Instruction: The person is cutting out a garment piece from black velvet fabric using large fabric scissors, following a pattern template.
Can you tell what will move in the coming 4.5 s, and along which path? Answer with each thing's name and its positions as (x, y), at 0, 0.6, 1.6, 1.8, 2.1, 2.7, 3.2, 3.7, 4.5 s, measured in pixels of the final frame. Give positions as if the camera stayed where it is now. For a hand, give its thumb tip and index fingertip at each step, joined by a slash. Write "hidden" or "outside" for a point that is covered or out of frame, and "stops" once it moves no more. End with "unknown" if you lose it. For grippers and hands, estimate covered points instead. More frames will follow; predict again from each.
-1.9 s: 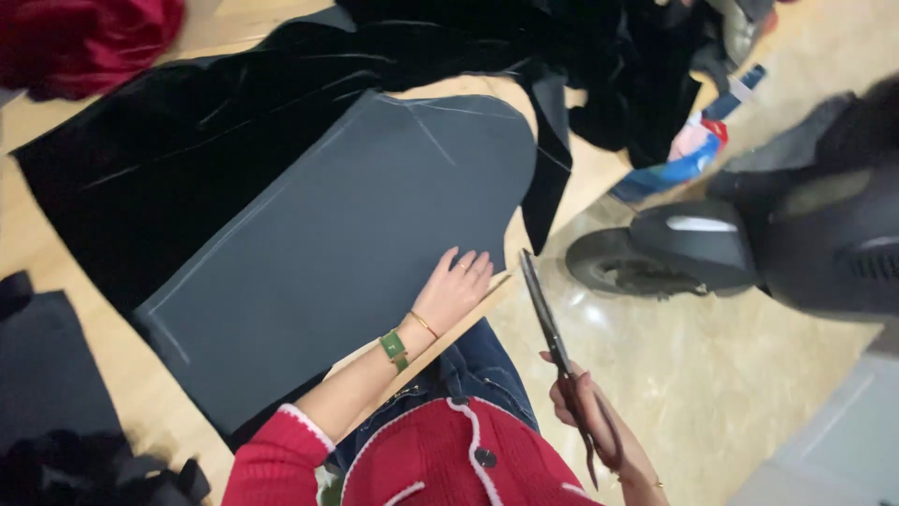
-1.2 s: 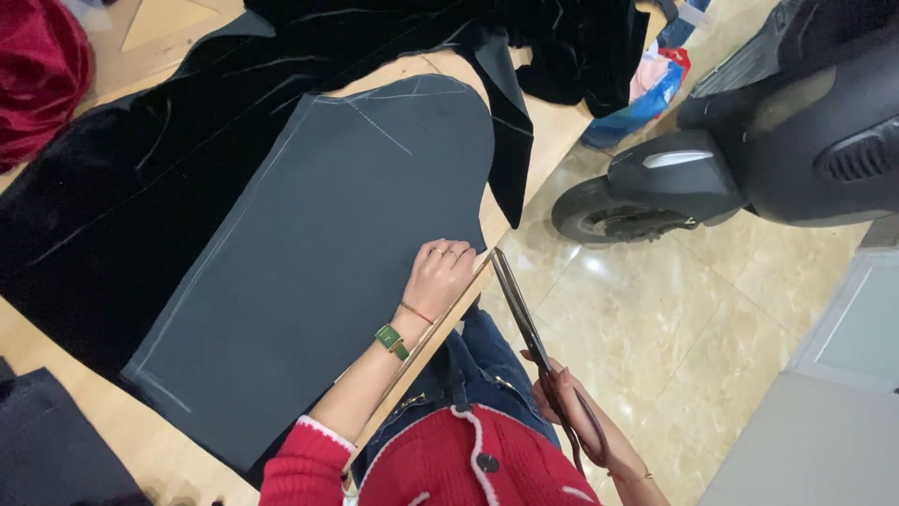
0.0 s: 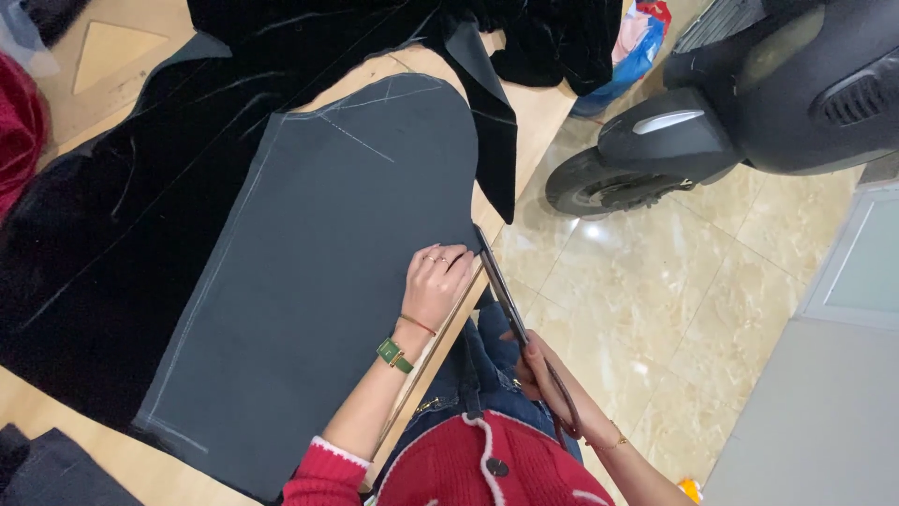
large fabric scissors: (523, 337) (519, 338) (504, 328) (504, 328) (521, 319) (467, 339) (456, 387) (406, 392) (407, 377)
black velvet fabric: (190, 148) (190, 148) (190, 148) (190, 148) (190, 148) (190, 148) (190, 148) (178, 196) (107, 331)
left hand: (470, 259)/(471, 257) (467, 256)/(471, 254) (467, 255)/(471, 253) (468, 256)/(471, 253) (472, 255)/(471, 255) (402, 344)/(353, 319) (369, 436)/(321, 458) (335, 429)/(338, 428) (362, 414)/(328, 427)
right hand: (527, 346)/(497, 347) (525, 344)/(492, 348) (503, 337)/(481, 338) (505, 337)/(482, 342) (531, 326)/(496, 321) (485, 363)/(454, 344) (473, 394)/(453, 394) (403, 400)/(445, 376) (401, 383)/(454, 359)

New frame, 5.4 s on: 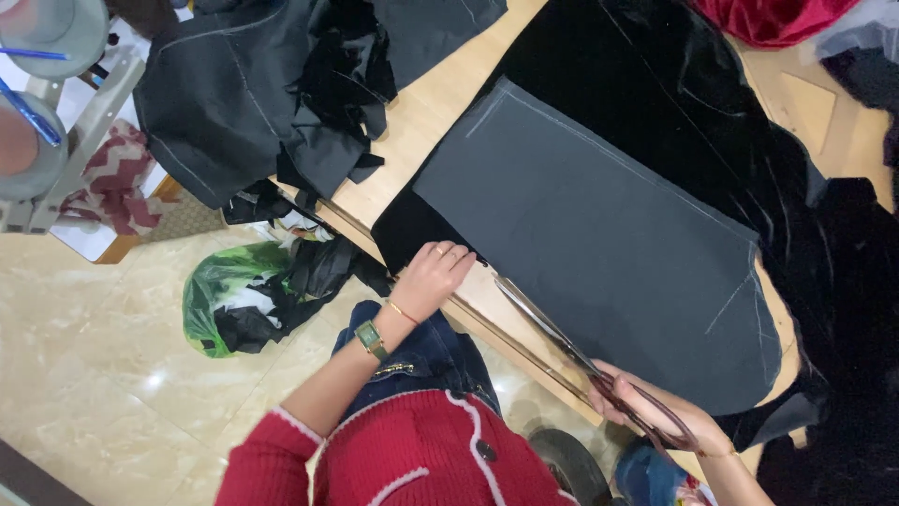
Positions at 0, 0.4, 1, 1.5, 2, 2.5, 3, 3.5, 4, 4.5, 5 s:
large fabric scissors: (594, 371) (601, 387) (584, 350) (581, 331) (581, 330) (578, 325) (574, 323) (552, 312) (534, 298) (516, 279) (509, 266)
black velvet fabric: (709, 141) (724, 141) (715, 141) (711, 139) (711, 136) (708, 132) (705, 129) (700, 125) (698, 122) (688, 111) (681, 104)
left hand: (458, 262)/(473, 257) (473, 249)/(468, 255) (474, 254)/(470, 257) (473, 263)/(467, 258) (472, 262)/(465, 259) (473, 262)/(466, 257) (470, 258)/(466, 257) (468, 258)/(467, 254) stops
right hand: (617, 378)/(603, 415) (627, 399)/(595, 426) (595, 362)/(575, 380) (586, 343)/(559, 323) (582, 344)/(570, 320) (583, 332)/(565, 313) (579, 330)/(562, 311) (557, 318)/(531, 310) (539, 299)/(515, 297) (515, 279)/(495, 280) (504, 266)/(487, 269)

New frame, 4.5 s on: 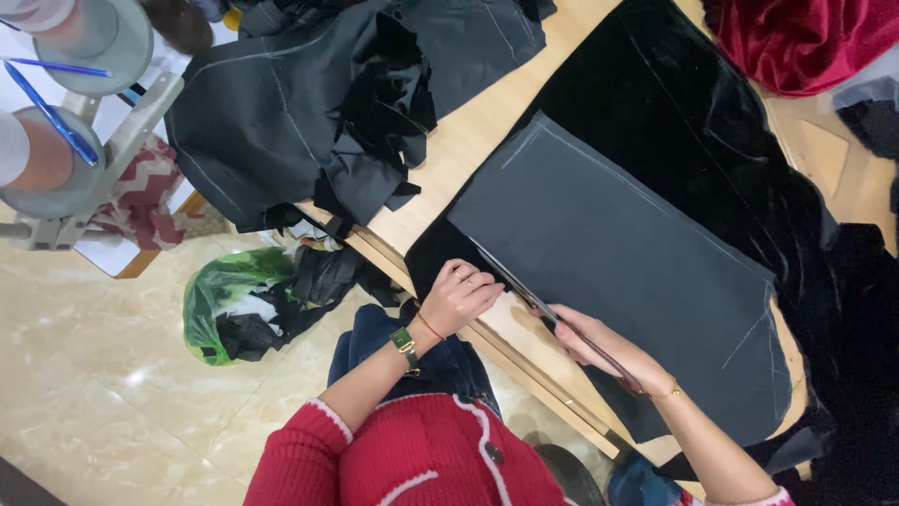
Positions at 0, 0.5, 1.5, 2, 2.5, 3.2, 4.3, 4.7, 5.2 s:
large fabric scissors: (555, 318) (545, 302) (577, 390) (553, 444) (494, 410) (418, 348) (411, 339) (410, 335) (407, 332)
black velvet fabric: (737, 171) (732, 165) (760, 190) (771, 206) (746, 189) (724, 172) stops
left hand: (500, 291)/(500, 287) (500, 290)/(497, 287) (440, 249)/(419, 223) (445, 217)/(432, 199) (421, 224)/(408, 214) (492, 144)/(509, 105) (514, 103)/(522, 74) (503, 157)/(528, 118) (478, 181)/(502, 144)
right hand: (556, 320)/(531, 315) (542, 304)/(520, 303) (596, 408)/(553, 370) (563, 464)/(531, 428) (501, 426)/(484, 396) (400, 350)/(406, 330) (394, 350)/(406, 329) (390, 345)/(395, 333) (384, 341)/(392, 326)

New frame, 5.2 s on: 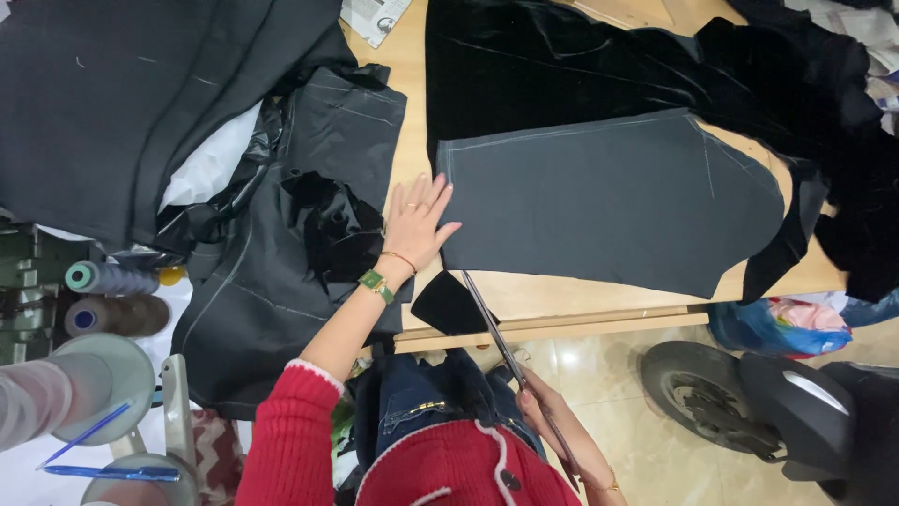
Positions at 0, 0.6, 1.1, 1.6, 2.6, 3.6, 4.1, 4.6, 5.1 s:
large fabric scissors: (517, 372) (525, 382) (526, 378) (533, 378) (505, 365) (481, 357) (485, 358) (485, 362) (480, 356)
left hand: (460, 224)/(452, 185) (455, 174)/(442, 139) (456, 197)/(445, 158) (441, 159)/(433, 127) (434, 295)/(437, 278) (442, 195)/(428, 196) (440, 192)/(428, 185) (435, 172)/(422, 160) (447, 265)/(441, 263)
right hand: (511, 393)/(500, 378) (523, 397)/(509, 379) (524, 395)/(511, 378) (530, 396)/(516, 379) (515, 375)/(480, 366) (484, 373)/(468, 378) (485, 374)/(473, 389) (486, 375)/(471, 389) (482, 367)/(461, 356)

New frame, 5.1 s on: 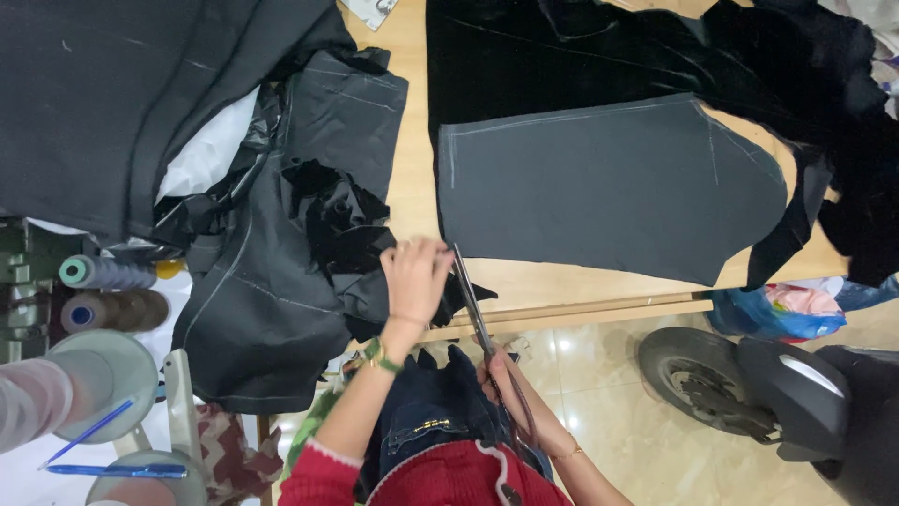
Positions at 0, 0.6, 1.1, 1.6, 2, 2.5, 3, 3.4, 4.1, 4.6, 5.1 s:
large fabric scissors: (487, 346) (469, 329) (462, 325) (461, 321) (454, 303) (454, 298) (446, 279) (448, 280) (444, 254) (444, 234) (442, 226)
left hand: (451, 255)/(445, 252) (447, 273)/(445, 258) (445, 272)/(444, 258) (439, 269)/(442, 261) (433, 273)/(436, 264) (424, 273)/(428, 265) (417, 276)/(421, 268) (411, 278)/(415, 270) (409, 281)/(412, 274) (407, 283)/(411, 275) (407, 288)/(411, 282)
right hand: (490, 357)/(467, 346) (471, 335)/(448, 324) (463, 332)/(441, 325) (462, 328)/(439, 329) (461, 296)/(435, 306) (457, 298)/(435, 305) (453, 269)/(424, 286) (455, 271)/(427, 290) (449, 241)/(424, 262) (449, 212)/(425, 235) (447, 204)/(427, 228)

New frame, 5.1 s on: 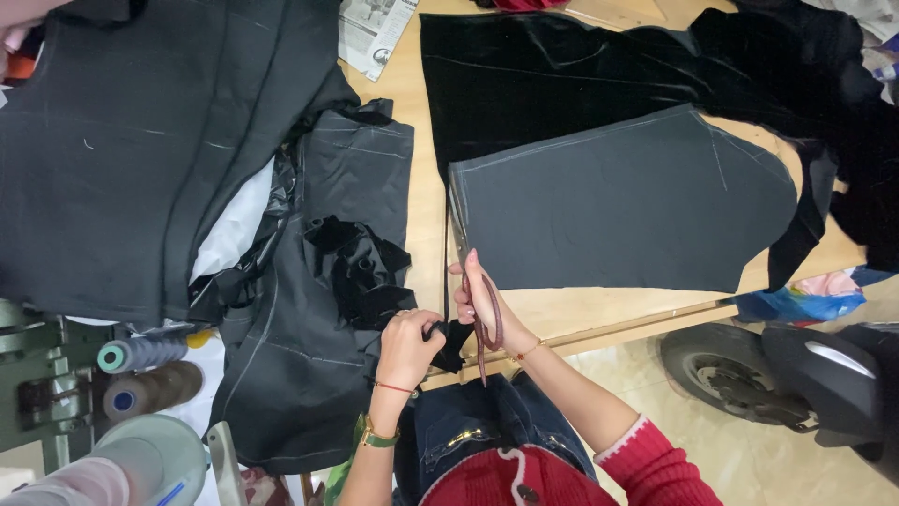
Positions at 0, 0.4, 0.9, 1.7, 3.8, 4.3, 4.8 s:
large fabric scissors: (466, 270) (465, 265) (465, 262) (659, 361) (838, 176) (843, 125) (793, 89)
left hand: (437, 333)/(440, 325) (435, 333)/(439, 325) (436, 332)/(440, 323) (506, 209)/(485, 171) unknown
right hand: (470, 250)/(450, 271) (468, 245)/(449, 269) (468, 241)/(449, 267) (670, 374)/(630, 367) (861, 176)/(804, 182) (855, 119)/(848, 149) (812, 80)/(770, 105)

